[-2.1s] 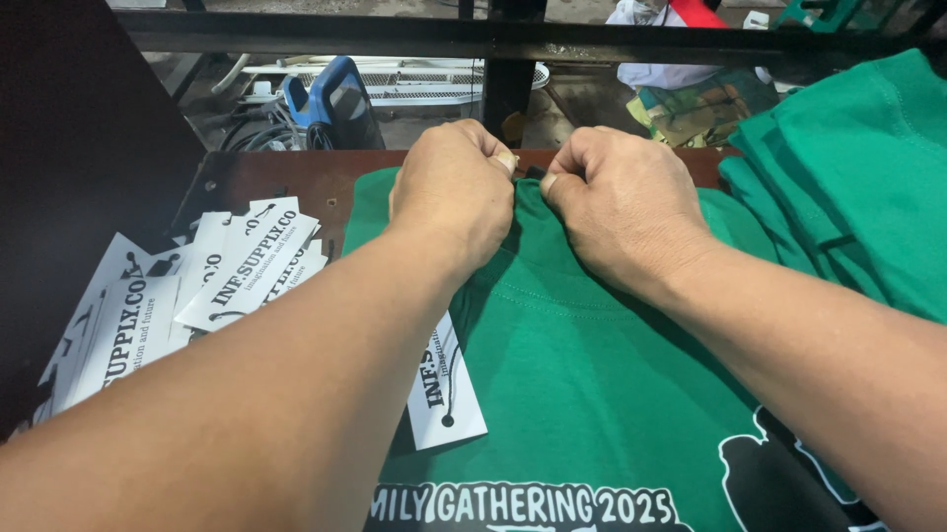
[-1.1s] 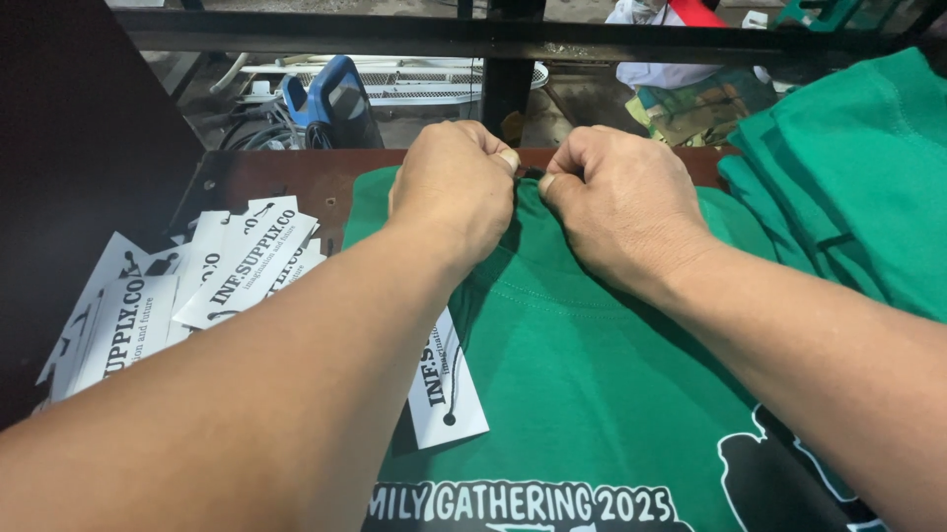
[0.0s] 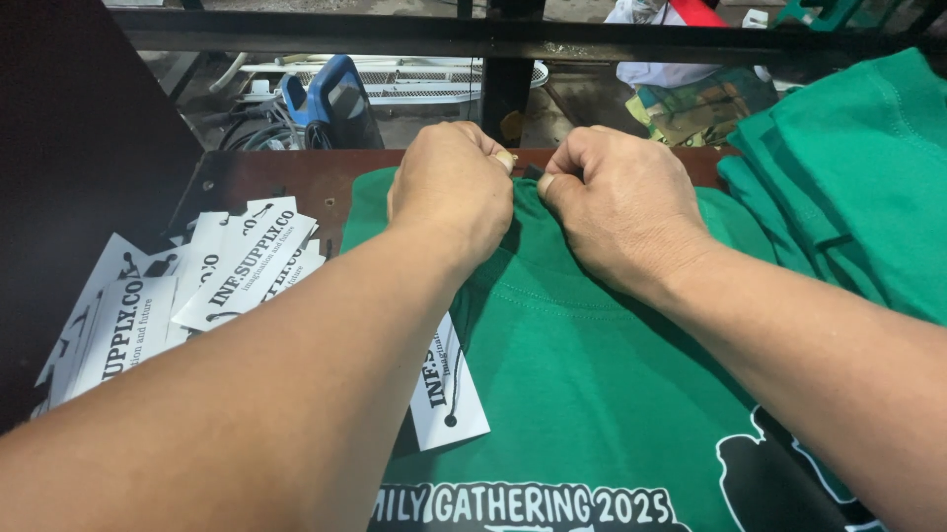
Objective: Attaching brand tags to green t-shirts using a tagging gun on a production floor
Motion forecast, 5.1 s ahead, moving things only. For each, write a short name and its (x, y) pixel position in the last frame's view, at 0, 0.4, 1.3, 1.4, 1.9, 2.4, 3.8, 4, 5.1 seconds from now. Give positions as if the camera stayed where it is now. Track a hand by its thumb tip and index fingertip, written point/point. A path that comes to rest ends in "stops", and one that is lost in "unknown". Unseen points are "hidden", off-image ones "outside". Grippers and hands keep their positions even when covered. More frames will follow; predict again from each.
green printed t-shirt: (570, 406) (571, 407) (569, 407) (570, 408) (565, 408) (559, 406) (560, 409) (561, 410) (550, 408)
white brand tag with string: (445, 384) (448, 384) (447, 384) (447, 385) (433, 372) (421, 371) (416, 368) (429, 372) (395, 360)
left hand: (482, 150)/(500, 167) (485, 153)/(503, 168) (492, 158)/(512, 176) (494, 159)/(513, 176) (488, 146)/(504, 168) (503, 176)/(513, 184) (525, 162)/(522, 176) (520, 173)/(522, 187) (500, 169)/(496, 185)
right hand: (561, 175)/(554, 195) (555, 173)/(553, 194) (560, 173)/(553, 195) (560, 174)/(554, 194) (558, 182)/(554, 196) (559, 179)/(556, 195) (545, 185)/(551, 196) stops

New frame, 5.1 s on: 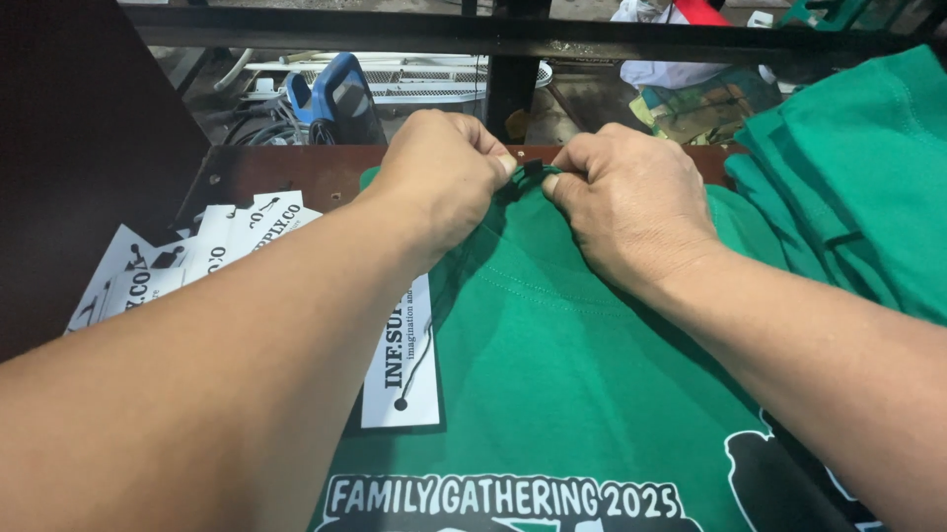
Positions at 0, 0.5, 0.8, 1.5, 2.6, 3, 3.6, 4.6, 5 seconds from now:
white brand tag with string: (401, 352) (402, 354) (410, 358) (421, 366) (420, 366) (437, 301) (495, 239) stops
left hand: (507, 164)/(503, 179) (513, 176)/(513, 181) (521, 170)/(516, 175) (526, 174)/(519, 188) (526, 153)/(521, 179) (496, 168)/(503, 159) (506, 127)/(491, 106) (792, 359)/(783, 206) (791, 345)/(752, 333)
right hand: (550, 180)/(557, 183) (549, 181)/(554, 183) (547, 177)/(551, 180) (542, 182)/(548, 186) (571, 156)/(576, 176) (609, 151)/(612, 171) (731, 124)/(730, 139) (833, 236)/(805, 254) (820, 277)/(799, 262)

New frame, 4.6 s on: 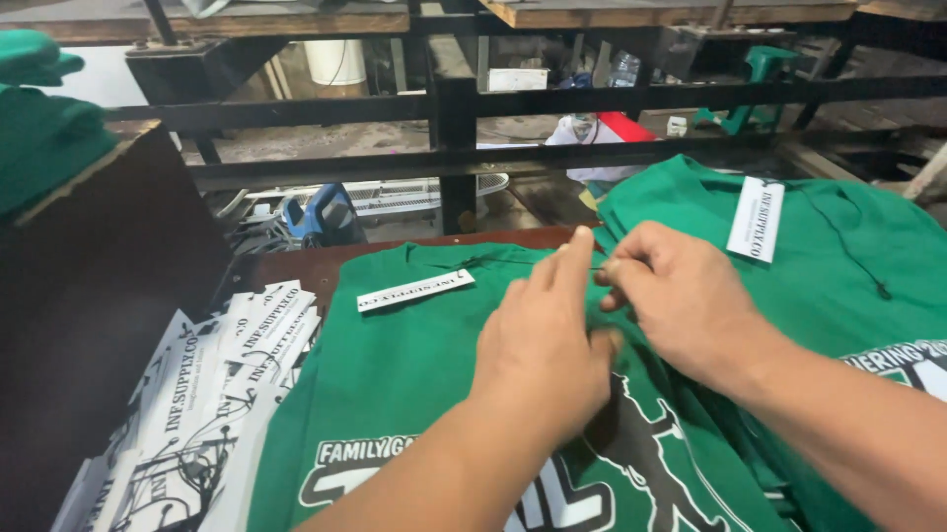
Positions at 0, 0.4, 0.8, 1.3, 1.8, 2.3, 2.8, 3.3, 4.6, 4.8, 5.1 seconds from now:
green printed t-shirt: (466, 392) (486, 396) (468, 394) (473, 397) (472, 395) (470, 403) (490, 397) (489, 397) (478, 408) (476, 401) (469, 398)
left hand: (602, 341)/(585, 253) (619, 339)/(600, 337) (617, 400)/(586, 379) (619, 419)/(574, 410) (620, 396)/(572, 364) (647, 375)/(543, 298) (672, 486)/(611, 391) (649, 389)/(578, 330) (589, 348)/(581, 349) (576, 329)/(573, 326) (601, 369)/(556, 315)
right hand: (616, 267)/(611, 281) (625, 294)/(627, 289) (589, 332)/(609, 287) (612, 309)/(634, 314) (612, 338)/(633, 315) (594, 272)/(584, 295) (628, 390)/(646, 380) (629, 280)/(585, 332) (670, 280)/(661, 328) (595, 326)/(591, 360) (636, 398)/(598, 377)

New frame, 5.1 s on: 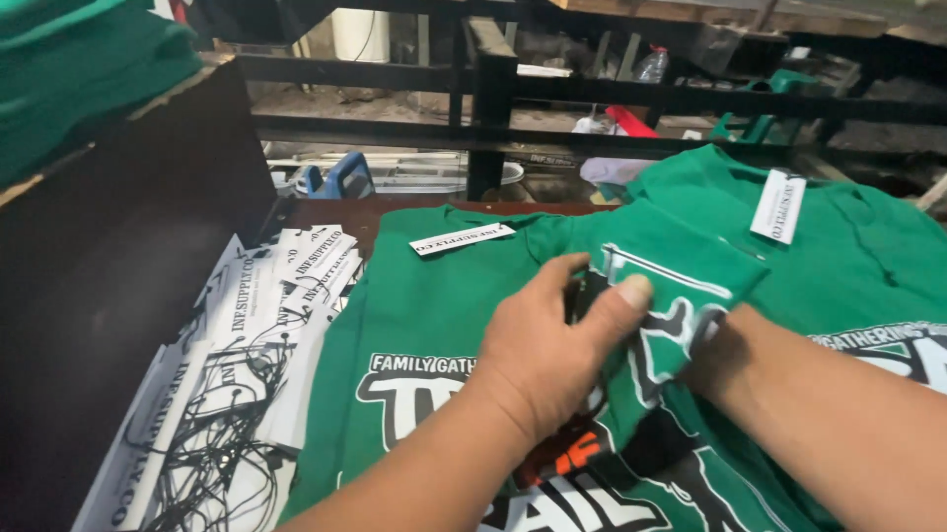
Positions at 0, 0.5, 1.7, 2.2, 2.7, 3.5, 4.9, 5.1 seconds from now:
green printed t-shirt: (503, 325) (515, 315) (544, 320) (608, 303) (914, 282) (930, 293) (745, 255) (745, 255)
left hand: (638, 286)/(586, 260) (659, 347)/(602, 329) (760, 493)/(659, 351) (705, 357)/(677, 371) outside (945, 352)/(891, 340) (300, 276)/(280, 259) (308, 285)/(280, 274)
right hand: (656, 333)/(619, 320) (595, 227)/(638, 206) (605, 229)/(602, 169) (652, 203)/(659, 120) (893, 202)/(871, 159) (927, 267)/(903, 186) (525, 317)/(506, 298) (518, 316)/(501, 296)

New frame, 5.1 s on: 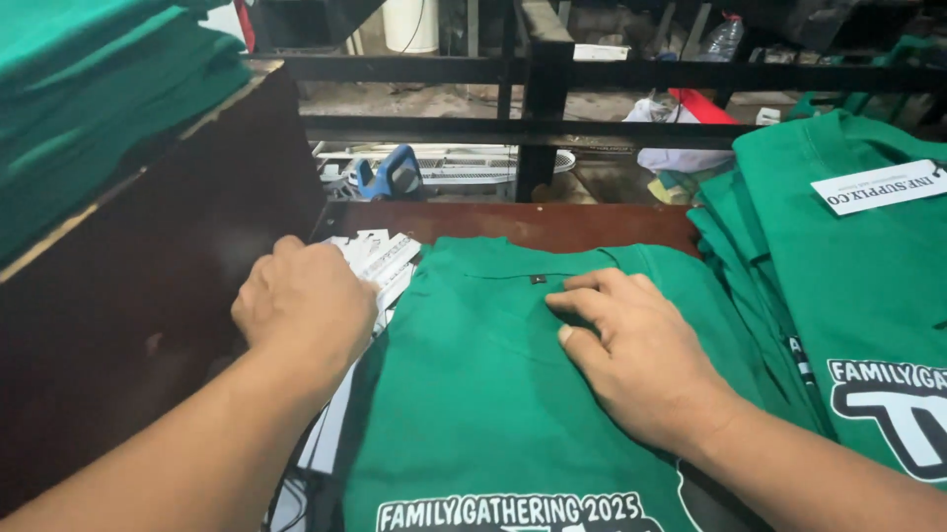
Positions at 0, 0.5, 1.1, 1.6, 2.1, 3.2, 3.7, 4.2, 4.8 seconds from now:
white brand tag with string: hidden (372, 191) (350, 209) (436, 243) (441, 262) stops
left hand: (354, 287)/(329, 274) (350, 237)/(338, 247) (341, 256)/(342, 247) (435, 268)/(397, 243) (573, 331)/(570, 332) (581, 336)/(578, 344) (575, 329)/(570, 344) (584, 340)/(574, 347) (564, 325)/(564, 342)
right hand: (569, 329)/(551, 304) (551, 316)/(534, 285) (440, 300)/(438, 311) (591, 314)/(588, 326) (605, 336)/(596, 336) (582, 314)/(588, 307) (593, 324)/(586, 309) stops

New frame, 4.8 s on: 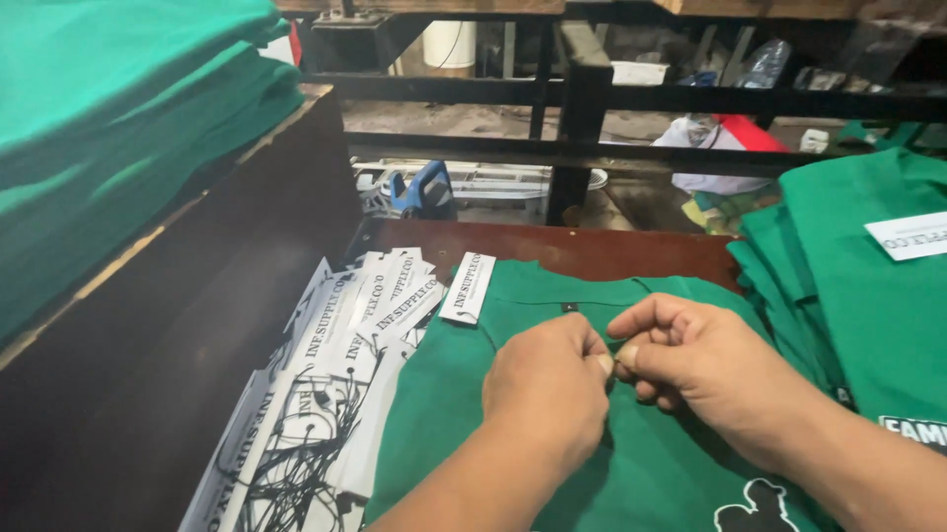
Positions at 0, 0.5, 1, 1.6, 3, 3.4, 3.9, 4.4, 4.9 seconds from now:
white brand tag with string: (468, 287) (467, 286) (475, 264) (474, 268) (476, 265) (476, 267) (479, 266) (484, 257) (481, 266)
green printed t-shirt: (607, 458) (607, 458) (580, 446) (584, 435) (566, 403) (566, 405) (583, 409) (583, 399) (581, 410)
left hand: (596, 358)/(595, 376) (553, 293)/(550, 306) (529, 297)/(530, 308) (535, 279)/(537, 292) (538, 286)/(538, 303) (533, 291)/(539, 304) (540, 288)/(544, 304) (530, 276)/(535, 292) (535, 285)/(540, 300)
right hand: (622, 358)/(617, 338) (617, 343)/(605, 341) (584, 304)/(572, 292) (576, 306)/(576, 296) (586, 313)/(582, 305) (581, 309)/(581, 307) (583, 309)/(585, 306) (586, 311)/(599, 301) (586, 311)/(593, 314)

